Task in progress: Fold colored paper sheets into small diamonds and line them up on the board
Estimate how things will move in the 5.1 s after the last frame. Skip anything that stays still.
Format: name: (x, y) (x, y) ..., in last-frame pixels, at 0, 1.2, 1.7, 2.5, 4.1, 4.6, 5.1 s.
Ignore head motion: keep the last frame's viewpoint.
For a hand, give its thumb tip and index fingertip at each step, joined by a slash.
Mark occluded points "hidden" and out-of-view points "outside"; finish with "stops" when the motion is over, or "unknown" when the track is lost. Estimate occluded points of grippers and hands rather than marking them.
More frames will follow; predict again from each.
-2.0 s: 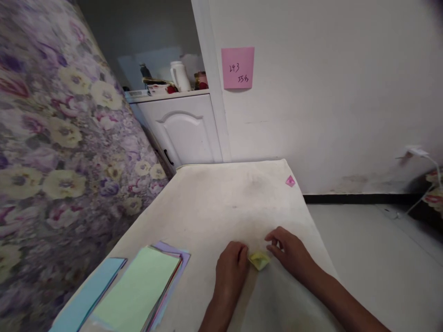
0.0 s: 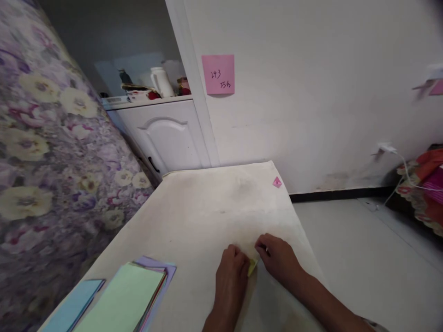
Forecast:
yellow folded paper diamond: (253, 267) (245, 267) (243, 269) (251, 265) (267, 186) stops
left hand: (245, 260)/(249, 268) (229, 252)/(236, 255) (228, 258)/(237, 259) (243, 263)/(247, 268) (262, 177)/(257, 176) (244, 202)/(244, 209) unknown
right hand: (261, 247)/(259, 252) (261, 250)/(258, 254) (249, 262)/(247, 268) (280, 239)/(275, 240) unknown

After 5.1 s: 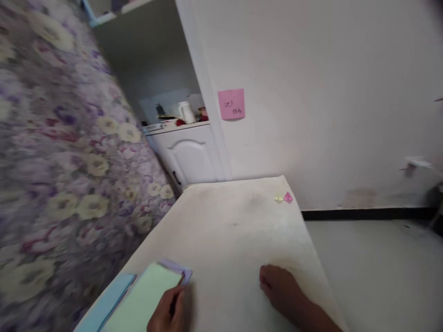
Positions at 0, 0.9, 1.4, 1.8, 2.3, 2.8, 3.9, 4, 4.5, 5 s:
light green paper sheet: (144, 297) (144, 297) (145, 305) (145, 305) (238, 305) (248, 276) (254, 253) (254, 254) (251, 272) (249, 253)
right hand: (268, 284)/(265, 286) (262, 292)/(267, 297) (262, 293)/(267, 297) (261, 293)/(266, 298) (249, 283)/(244, 299) (257, 272)/(251, 268) (270, 259)/(264, 249) (271, 258)/(264, 252) (261, 265)/(262, 267) (266, 260)/(260, 259)

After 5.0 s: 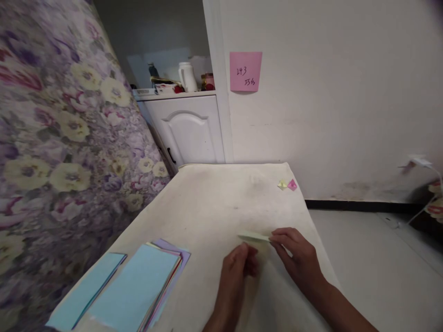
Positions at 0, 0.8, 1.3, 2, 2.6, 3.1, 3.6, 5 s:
light green paper sheet: (258, 237) (241, 239) (247, 244) (244, 246) (245, 247) (248, 245) (251, 245) (255, 249)
left hand: (244, 243)/(255, 250) (242, 243)/(243, 243) (253, 250)/(254, 245) (251, 249)/(254, 250) (252, 250)/(254, 253) (255, 252)/(263, 261) (260, 252)/(266, 270) (266, 262)/(268, 281)
right hand: (276, 244)/(270, 243) (270, 250)/(263, 235) (267, 251)/(265, 250) (277, 243)/(269, 233) (269, 257)/(260, 258) (270, 247)/(272, 252) (270, 248)/(271, 240) (271, 259)/(268, 260)

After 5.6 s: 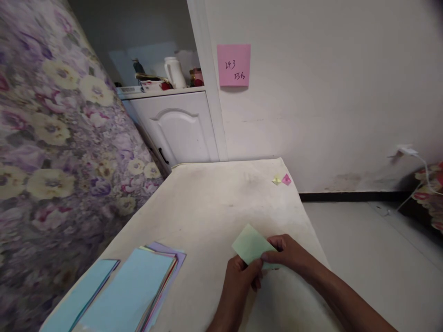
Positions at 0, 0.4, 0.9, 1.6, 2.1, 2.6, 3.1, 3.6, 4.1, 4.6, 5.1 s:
light green paper sheet: (253, 246) (256, 245) (256, 250) (257, 255) (258, 253) (258, 254) (259, 258) (259, 263) (258, 263) (258, 259) (260, 254)
left hand: (261, 258)/(262, 273) (261, 258)/(261, 264) (244, 246)/(248, 253) (243, 248)/(246, 236) (260, 256)/(256, 241) (255, 258)/(258, 264) (256, 255)/(258, 253) (250, 251)/(253, 258) (242, 246)/(245, 256) (247, 247)/(256, 256) (267, 264)/(265, 271)
right hand: (264, 257)/(262, 261) (265, 257)/(263, 262) (265, 262)/(263, 263) (262, 267)/(263, 269) (262, 267)/(271, 269) (265, 266)/(271, 270) (264, 255)/(266, 256) (264, 260)/(267, 261) (264, 263)/(269, 263) (263, 255)/(269, 257) (264, 252)/(271, 256)

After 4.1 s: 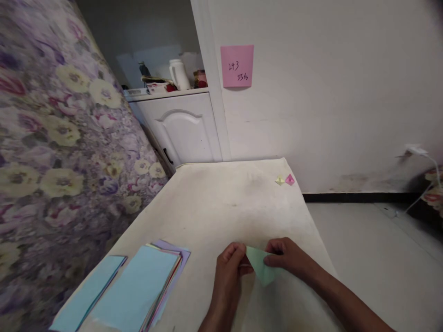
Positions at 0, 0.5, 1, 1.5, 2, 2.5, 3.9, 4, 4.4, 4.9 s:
light green paper sheet: (261, 262) (261, 258) (263, 253) (266, 250) (266, 249) (259, 255) (250, 246) stops
left hand: (245, 245)/(248, 255) (250, 246)/(259, 255) (270, 263)/(268, 270) (267, 264)/(265, 273) (267, 265)/(264, 265) (267, 265)/(268, 265) (254, 251)/(253, 245) stops
right hand: (267, 262)/(272, 262) (266, 254)/(272, 257) (267, 251)/(274, 255) (269, 245)/(277, 250) (270, 244)/(278, 248) (267, 256)/(270, 258) (270, 245)/(266, 236) (271, 245)/(266, 238) (269, 245)/(266, 242) (270, 245)/(266, 245)

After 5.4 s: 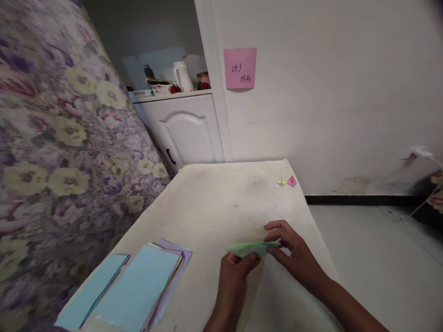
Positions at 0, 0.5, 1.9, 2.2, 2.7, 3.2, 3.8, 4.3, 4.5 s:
light green paper sheet: (252, 248) (251, 248) (251, 249) (251, 257) (259, 330) outside hidden hidden hidden
left hand: (257, 254)/(258, 247) (257, 253)/(257, 247) (260, 255)/(257, 251) (264, 265)/(266, 260) outside/(267, 314) unknown
right hand: (271, 246)/(268, 246) (272, 246)/(269, 249) (274, 254)/(266, 258) (273, 263)/(263, 264) outside outside unknown

